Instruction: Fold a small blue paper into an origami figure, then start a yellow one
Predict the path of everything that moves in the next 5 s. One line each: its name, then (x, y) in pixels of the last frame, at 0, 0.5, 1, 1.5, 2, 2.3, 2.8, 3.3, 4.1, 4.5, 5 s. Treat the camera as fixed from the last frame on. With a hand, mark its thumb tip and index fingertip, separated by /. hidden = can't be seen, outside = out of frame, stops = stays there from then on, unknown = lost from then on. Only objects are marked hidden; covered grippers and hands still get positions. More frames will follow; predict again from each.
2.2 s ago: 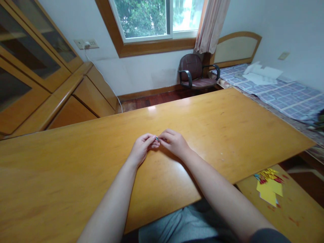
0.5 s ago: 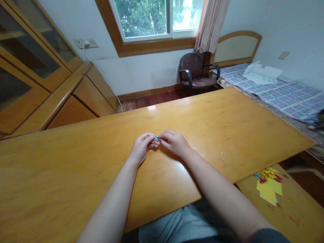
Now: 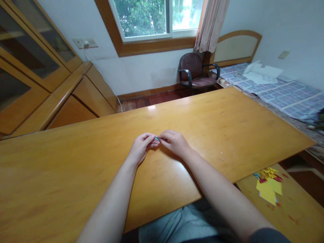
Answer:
right hand: (160, 140)/(157, 141) (159, 137)/(160, 138) (159, 137)/(160, 137) (160, 137)/(161, 136) (160, 137)/(161, 136) (159, 137)/(160, 137) (159, 137)/(160, 137) (160, 137)/(160, 136) (160, 136)/(161, 134) stops

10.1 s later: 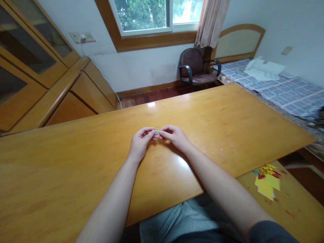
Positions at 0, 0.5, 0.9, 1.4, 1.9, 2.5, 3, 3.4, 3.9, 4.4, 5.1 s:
left hand: (155, 132)/(154, 130) (155, 132)/(154, 131) (155, 132)/(154, 131) (155, 132)/(154, 131) (155, 133)/(154, 133) (156, 134)/(156, 134) (156, 134)/(154, 135) (157, 134)/(157, 136) (158, 135)/(158, 137) (159, 137)/(158, 139) (158, 137)/(158, 136)
right hand: (159, 133)/(160, 134) (159, 133)/(160, 134) (159, 133)/(160, 134) (159, 133)/(159, 134) (159, 133)/(159, 135) (160, 134)/(159, 136) (160, 134)/(160, 135) (160, 134)/(160, 134) (162, 132)/(162, 129) stops

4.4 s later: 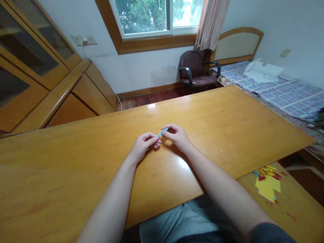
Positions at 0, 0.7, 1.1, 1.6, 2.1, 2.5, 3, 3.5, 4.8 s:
right hand: (162, 133)/(162, 130) (163, 131)/(164, 129) (162, 132)/(162, 130) (161, 134)/(161, 130) (160, 133)/(160, 135) (162, 132)/(161, 136) (163, 130)/(162, 135) (168, 124)/(161, 131) (161, 131)/(160, 134)

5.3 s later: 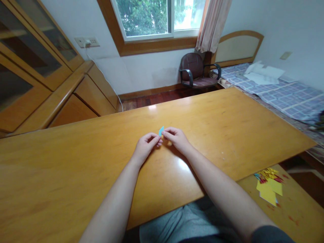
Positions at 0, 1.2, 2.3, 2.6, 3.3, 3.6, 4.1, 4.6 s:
small blue origami paper: (161, 132) (159, 135) stops
left hand: (161, 137)/(160, 140) (159, 137)/(155, 135) (159, 138)/(155, 136) (159, 139)/(156, 136) (160, 140)/(156, 138) (160, 140)/(157, 138) (160, 140)/(157, 138) (159, 138)/(159, 139)

